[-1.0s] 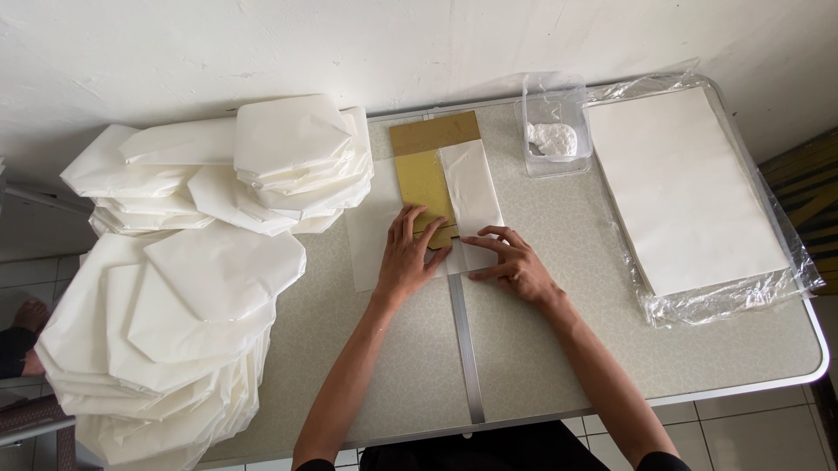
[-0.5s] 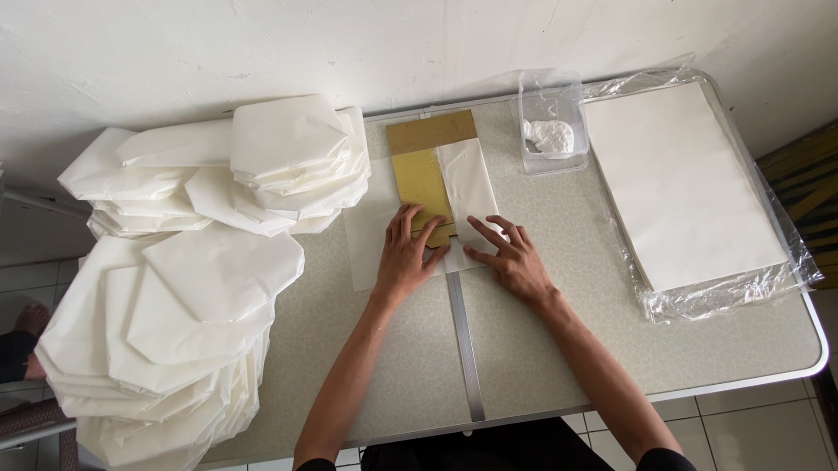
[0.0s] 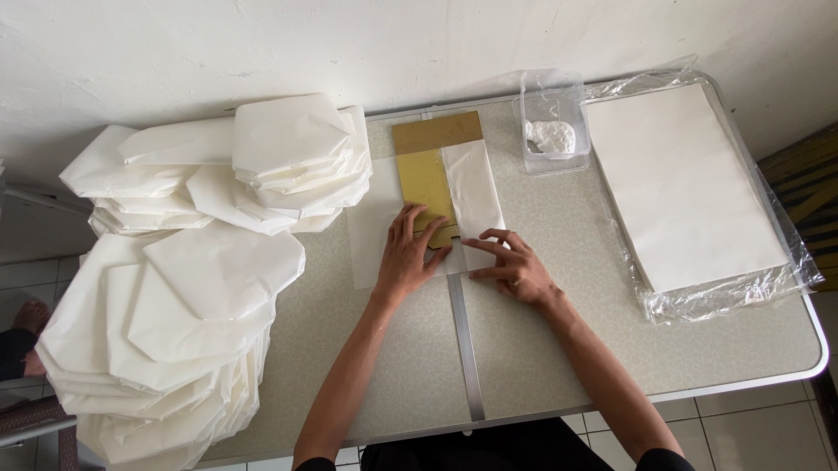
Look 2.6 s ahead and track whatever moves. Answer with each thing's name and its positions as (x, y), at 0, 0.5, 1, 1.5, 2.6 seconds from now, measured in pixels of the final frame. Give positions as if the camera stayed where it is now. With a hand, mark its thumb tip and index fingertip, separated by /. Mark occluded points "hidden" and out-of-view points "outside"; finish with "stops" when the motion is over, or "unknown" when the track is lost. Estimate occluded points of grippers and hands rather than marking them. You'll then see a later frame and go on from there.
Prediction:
yellow cardboard template with brown top: (435, 175) (435, 175) (435, 176) (444, 191) (445, 196)
thin white paper sheet: (462, 212) (463, 212) (463, 211) (471, 227) (467, 227)
left hand: (451, 247)/(445, 219) (451, 246)/(445, 218) (450, 246)/(445, 220) (460, 264)/(455, 237) (441, 245)/(415, 201)
right hand: (497, 256)/(468, 275) (495, 247)/(465, 259) (501, 242)/(478, 238) (533, 216)/(533, 198) (467, 257)/(468, 210)

